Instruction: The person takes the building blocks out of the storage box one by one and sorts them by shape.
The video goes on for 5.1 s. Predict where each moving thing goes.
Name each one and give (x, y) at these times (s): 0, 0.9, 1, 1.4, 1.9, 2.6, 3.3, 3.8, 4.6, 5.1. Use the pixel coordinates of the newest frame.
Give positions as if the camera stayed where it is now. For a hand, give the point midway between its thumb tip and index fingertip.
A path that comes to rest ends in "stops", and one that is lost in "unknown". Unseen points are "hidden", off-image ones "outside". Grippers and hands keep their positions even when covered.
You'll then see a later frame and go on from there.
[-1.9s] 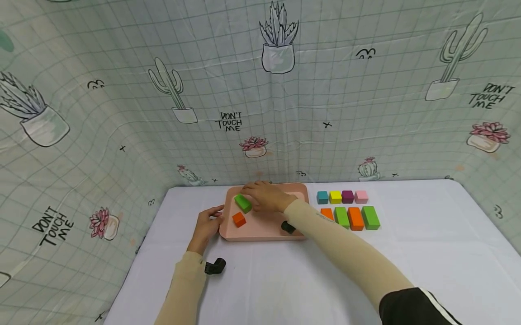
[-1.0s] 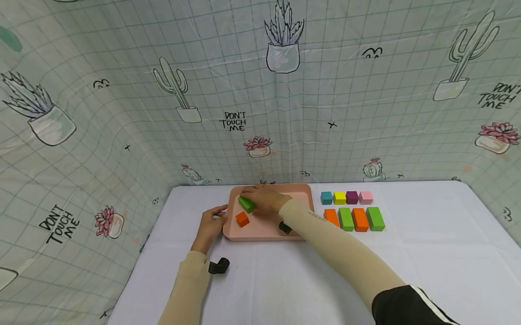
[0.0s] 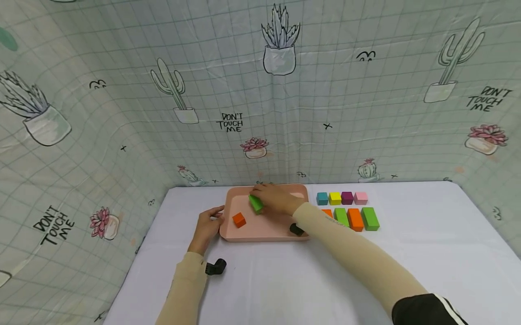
green rectangular block: (256, 203) (296, 201) (304, 202) (334, 202) (372, 199) (388, 208) (386, 218) stops
right hand: (257, 201) (297, 202) (305, 201) (334, 202) (372, 199) (388, 208) (384, 216) (383, 215) (318, 215) (286, 218)

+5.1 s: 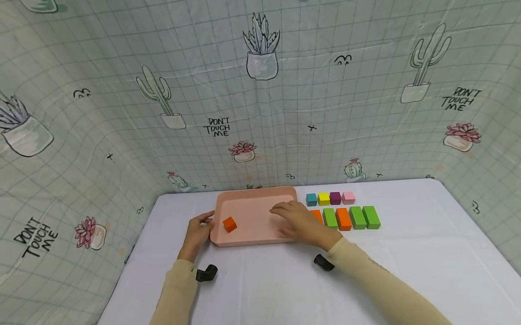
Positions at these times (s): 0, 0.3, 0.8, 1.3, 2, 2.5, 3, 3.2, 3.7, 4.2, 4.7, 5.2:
orange cube block: (230, 224) (230, 224) (230, 224) (229, 225) (231, 225) (251, 219) (290, 211) (303, 210) (333, 205) (361, 199) (366, 195) (365, 195)
right hand: (276, 219) (257, 224) (240, 226) (232, 225) (233, 227) (250, 220) (288, 211) (301, 209) (330, 205) (358, 199) (364, 195) (362, 195)

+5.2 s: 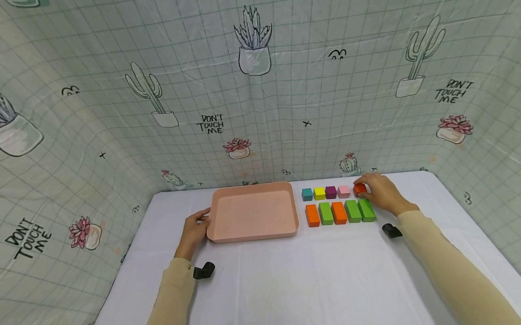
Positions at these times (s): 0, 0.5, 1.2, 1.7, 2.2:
right hand: (357, 189) (356, 189) (357, 195) (357, 203) (364, 213)

